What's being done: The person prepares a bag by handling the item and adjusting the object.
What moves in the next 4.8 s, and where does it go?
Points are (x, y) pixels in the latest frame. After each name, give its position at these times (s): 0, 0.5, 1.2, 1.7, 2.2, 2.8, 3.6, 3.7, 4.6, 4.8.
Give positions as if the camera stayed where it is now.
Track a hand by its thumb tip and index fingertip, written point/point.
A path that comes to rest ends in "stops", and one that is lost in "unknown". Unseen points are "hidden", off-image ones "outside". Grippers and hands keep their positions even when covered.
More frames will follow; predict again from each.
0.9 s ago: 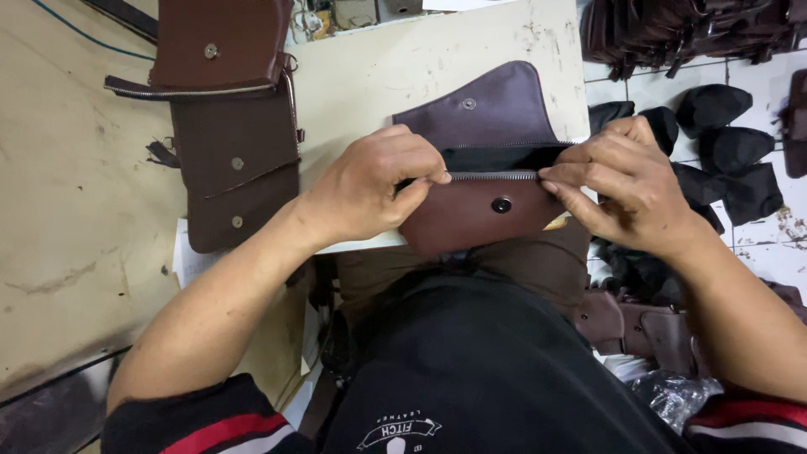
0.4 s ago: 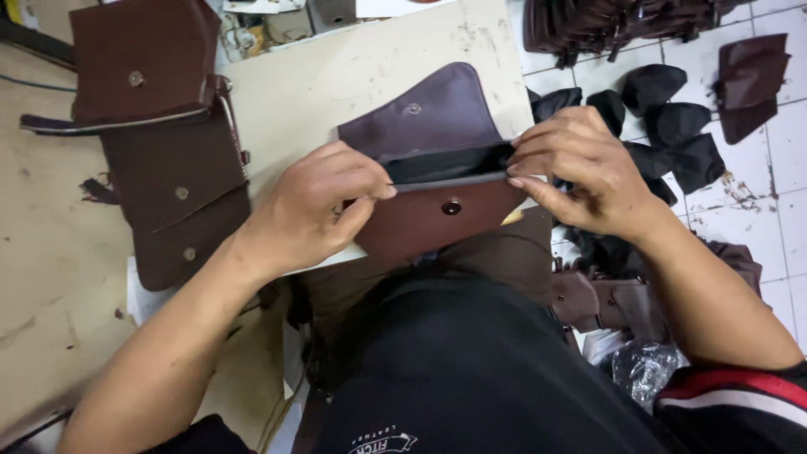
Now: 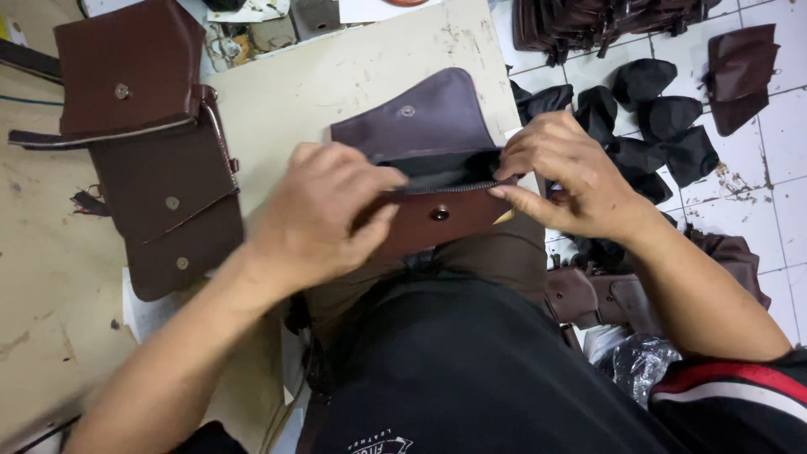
brown leather zipper bag with flap: (426, 177) (429, 179) (431, 181) (432, 194) (402, 207) (395, 206) (391, 201) (387, 202) (363, 218) (363, 217)
left hand: (396, 212)/(403, 185) (458, 204)/(442, 214) (438, 204)/(449, 213) (370, 187)/(338, 190) (357, 198)/(366, 236) (363, 204)/(376, 219) (364, 201)/(375, 216) (365, 200)/(377, 216) (373, 215)/(364, 216) (376, 213)/(360, 214)
right hand: (495, 194)/(503, 178) (474, 213)/(485, 204) (501, 215)/(516, 204) (490, 237)/(487, 214) (452, 258)/(432, 233) (381, 193)/(386, 196) (378, 186)/(381, 192) (374, 189)/(370, 194) (369, 228)/(370, 215) (378, 220)/(388, 216)

